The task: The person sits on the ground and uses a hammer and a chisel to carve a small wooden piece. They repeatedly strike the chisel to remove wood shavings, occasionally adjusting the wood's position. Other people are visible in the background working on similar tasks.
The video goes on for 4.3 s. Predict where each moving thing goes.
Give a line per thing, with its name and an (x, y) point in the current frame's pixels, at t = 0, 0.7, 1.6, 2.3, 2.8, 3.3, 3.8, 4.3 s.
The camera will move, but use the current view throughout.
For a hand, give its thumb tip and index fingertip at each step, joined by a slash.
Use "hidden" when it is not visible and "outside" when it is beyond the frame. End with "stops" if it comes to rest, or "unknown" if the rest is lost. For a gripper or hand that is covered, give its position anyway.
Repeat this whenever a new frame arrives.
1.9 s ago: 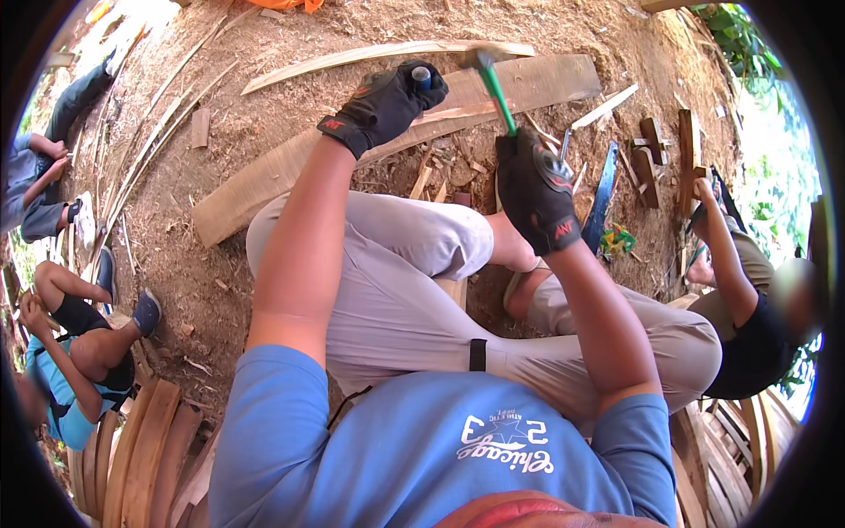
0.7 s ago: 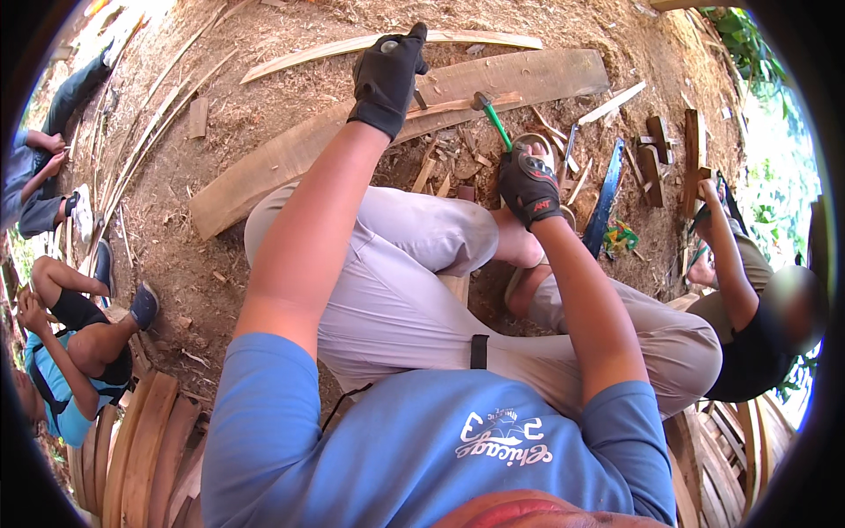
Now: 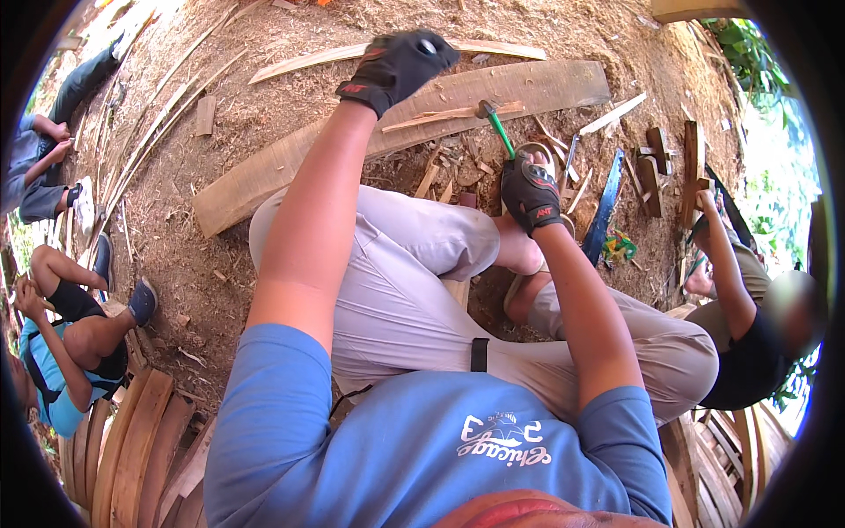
blue-handled chisel: (417, 55) (357, 110) (367, 120) (366, 119) (364, 119) (366, 117) (385, 67) (363, 51)
left hand: (445, 56)/(430, 55) (417, 102)/(411, 99) (426, 117)/(418, 116) (426, 121)/(413, 115) (424, 114)/(413, 112) (421, 112)/(412, 115) (423, 90)/(416, 89) outside/(385, 12)

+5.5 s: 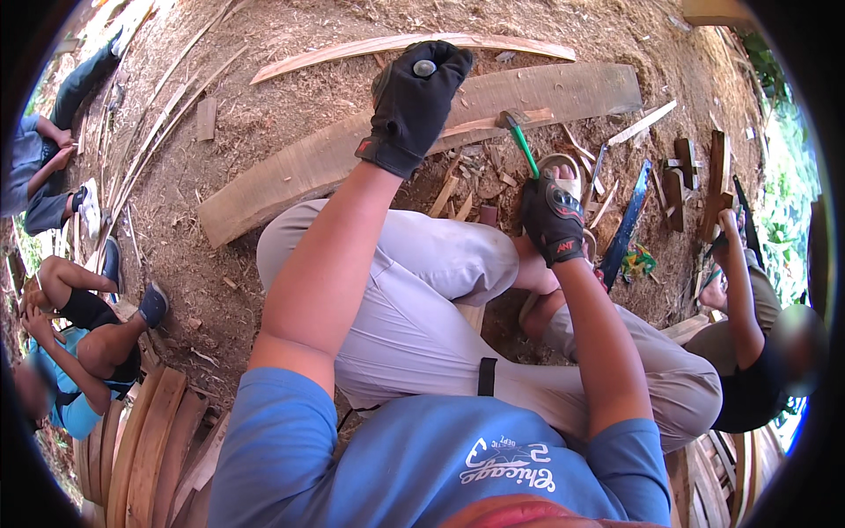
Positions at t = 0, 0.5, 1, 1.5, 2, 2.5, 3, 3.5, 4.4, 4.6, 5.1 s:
green-handled claw hammer: (526, 149) (524, 149) (521, 149) (520, 147) (521, 149) (519, 148) (515, 146) (569, 143) (559, 155) (541, 168) (555, 149)
blue-handled chisel: (422, 77) (407, 75) (382, 73) (445, 91) (452, 95) (450, 96) (448, 94) (456, 96) stops
left hand: (464, 60)/(462, 60) (446, 56)/(446, 59) (420, 44)/(416, 38) (490, 75)/(487, 80) (500, 82)/(493, 87) (500, 81)/(494, 87) (498, 81)/(487, 97) (503, 87)/(484, 104) (503, 89)/(482, 104) stops
right hand: (532, 185)/(546, 174) (528, 184)/(544, 173) (529, 182)/(541, 176) (528, 182)/(540, 176) (529, 182)/(540, 178) (530, 181)/(539, 176) (520, 183)/(539, 171) (584, 205)/(598, 199) (580, 217)/(583, 216) (559, 224)/(572, 215) (565, 223)/(581, 207)

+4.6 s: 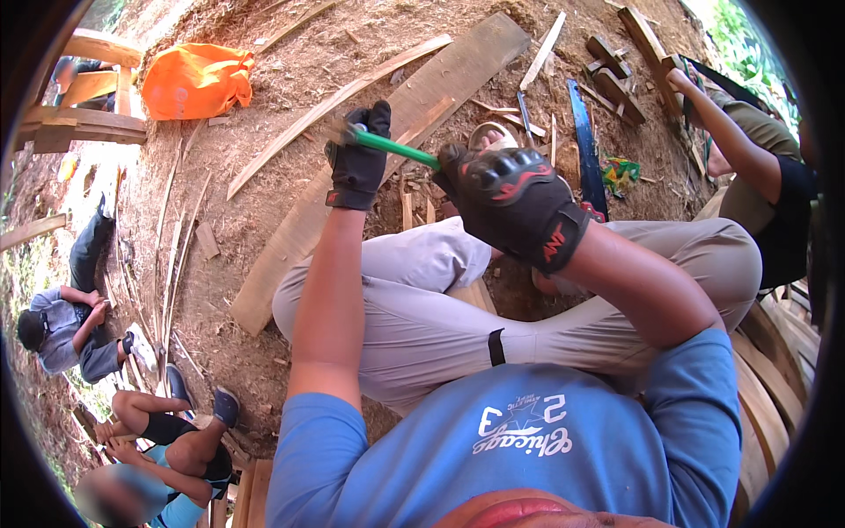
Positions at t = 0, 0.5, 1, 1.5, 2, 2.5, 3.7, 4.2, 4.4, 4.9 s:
green-handled claw hammer: (403, 152) (396, 133) (409, 136) (442, 139) (421, 134) (421, 137) (425, 135) stops
blue-handled chisel: (357, 136) (358, 134) (363, 136) (360, 132) (334, 134) (341, 141) (323, 177) (319, 187) (307, 127) (328, 109)
small thin wooden strip: (400, 140) (400, 140) (400, 140) (400, 140) (400, 140) (400, 140) (384, 138) (376, 144) (360, 149) (360, 149)
left hand: (386, 110)/(381, 133) (386, 112)/(381, 129) (387, 117)/(382, 129) (385, 108)/(378, 131) (350, 107)/(352, 123) (341, 104)/(352, 132) (363, 145)/(360, 148) (348, 138)/(340, 137) (325, 113)/(311, 112) (344, 97)/(337, 93)
right hand: (444, 181)/(455, 168) (444, 177)/(448, 158) (444, 186)/(460, 170) (467, 163)/(468, 155) (444, 159)/(451, 163) (444, 160)/(451, 161) (452, 169)/(453, 163) (447, 160)/(455, 160) stops

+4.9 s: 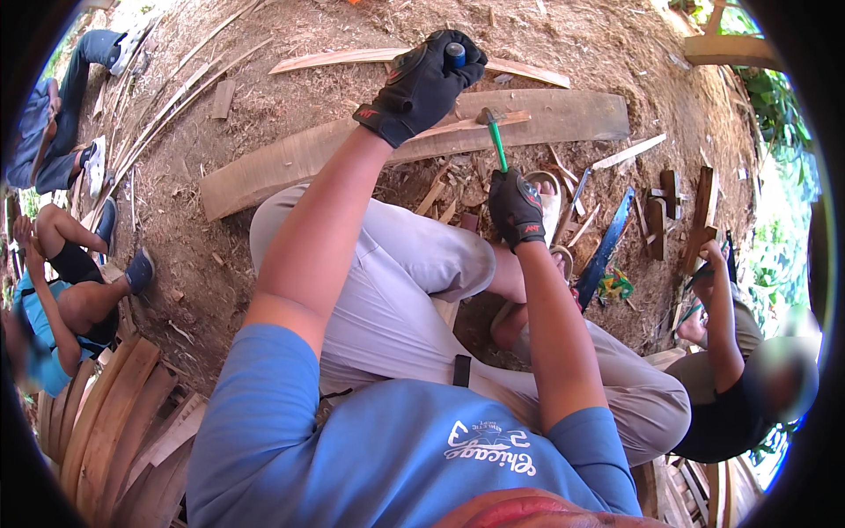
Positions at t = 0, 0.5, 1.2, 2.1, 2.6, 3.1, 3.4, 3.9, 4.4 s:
green-handled claw hammer: (499, 145) (499, 145) (499, 146) (498, 143) (497, 144) (509, 139) (579, 81) (528, 93) (533, 101)
blue-handled chisel: (452, 63) (461, 72) (465, 74) (477, 82) (475, 81) (469, 84) stops
left hand: (476, 66)/(470, 58) (483, 75)/(480, 71) (485, 78)/(484, 73) (494, 89)/(494, 86) (484, 86)/(486, 92) (480, 84)/(478, 96) (482, 84)/(481, 97) (476, 90)/(479, 98) (488, 96)/(481, 97)
right hand: (494, 176)/(501, 185) (498, 176)/(504, 183) (496, 176)/(501, 185) (498, 176)/(502, 182) (496, 175)/(501, 185) (511, 170)/(513, 177) (570, 130)/(572, 131) (538, 147)/(549, 158) (539, 170)/(552, 165)

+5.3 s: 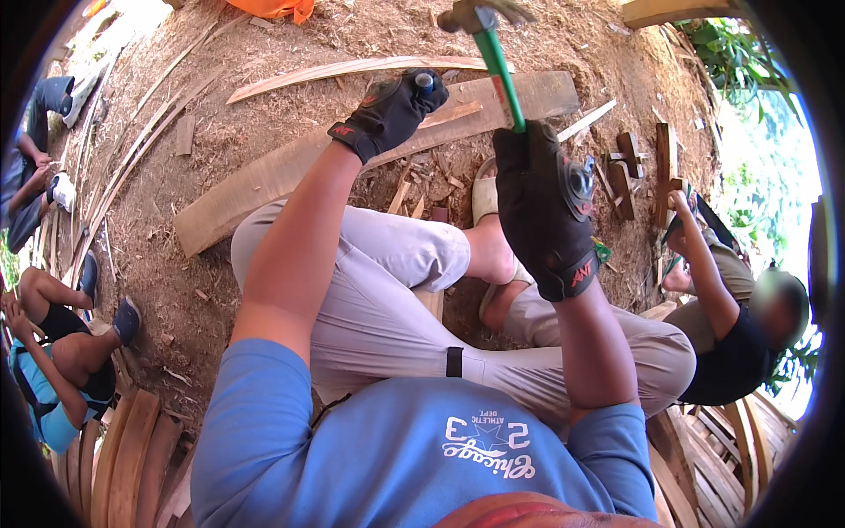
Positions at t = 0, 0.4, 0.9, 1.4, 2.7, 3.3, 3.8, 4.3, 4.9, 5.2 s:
green-handled claw hammer: (504, 84) (463, 112) (496, 149) (482, 162) (490, 146) (520, 135) stops
blue-handled chisel: (424, 86) (422, 85) (417, 79) (407, 74) (420, 82) (317, 149) (334, 137) (331, 132) (346, 138) (317, 133)
small thin wooden strip: (433, 119) (433, 119) (433, 119) (433, 119) (433, 119) (415, 129) (428, 123) (428, 114) (431, 122) (380, 81)
left hand: (441, 93)/(433, 99) (437, 96)/(433, 96) (430, 80)/(427, 82) (423, 69)/(421, 69) (436, 74)/(436, 74) (377, 148)/(367, 130) (384, 136)/(375, 134) (378, 112)/(368, 112) (394, 129)/(387, 126) (365, 106)/(355, 107)
right hand: (501, 145)/(512, 139) (484, 163)/(493, 155) (499, 176)/(504, 182) (481, 189)/(490, 192) (489, 169)/(491, 181) (500, 157)/(499, 166) stops

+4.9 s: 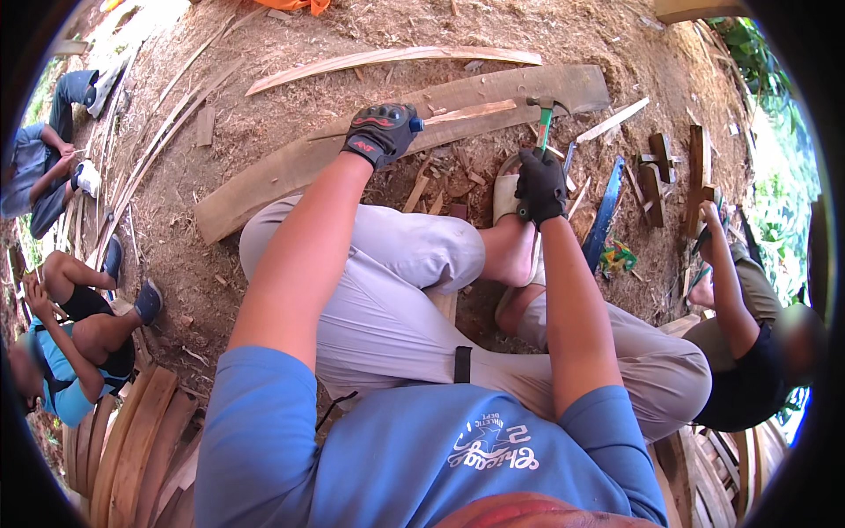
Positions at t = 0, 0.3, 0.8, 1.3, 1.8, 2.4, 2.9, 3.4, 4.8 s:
green-handled claw hammer: (543, 132) (543, 132) (543, 132) (543, 131) (544, 130) (544, 131) (544, 131) (543, 131) (558, 96)
blue-handled chisel: (363, 131) (333, 126) (356, 128) (362, 77) (443, 74) (421, 76) (434, 81) (444, 71) (455, 71)
small thin wooden strip: (446, 116) (393, 74) (436, 119) (445, 119) stops
left hand: (412, 122)/(406, 119) (382, 99)/(373, 99) (404, 126)/(396, 122) (390, 62)/(381, 50) (463, 71)/(462, 62) (451, 45)/(441, 68) (466, 58)/(448, 82) (484, 59)/(463, 83) (487, 72)/(476, 78)
right hand: (524, 152)/(525, 160) (525, 151)/(524, 161) (525, 150)/(526, 161) (524, 151)/(524, 163) (524, 151)/(526, 158) (525, 151)/(528, 160) (525, 151)/(527, 160) (525, 150)/(525, 160) (558, 156)/(565, 137)

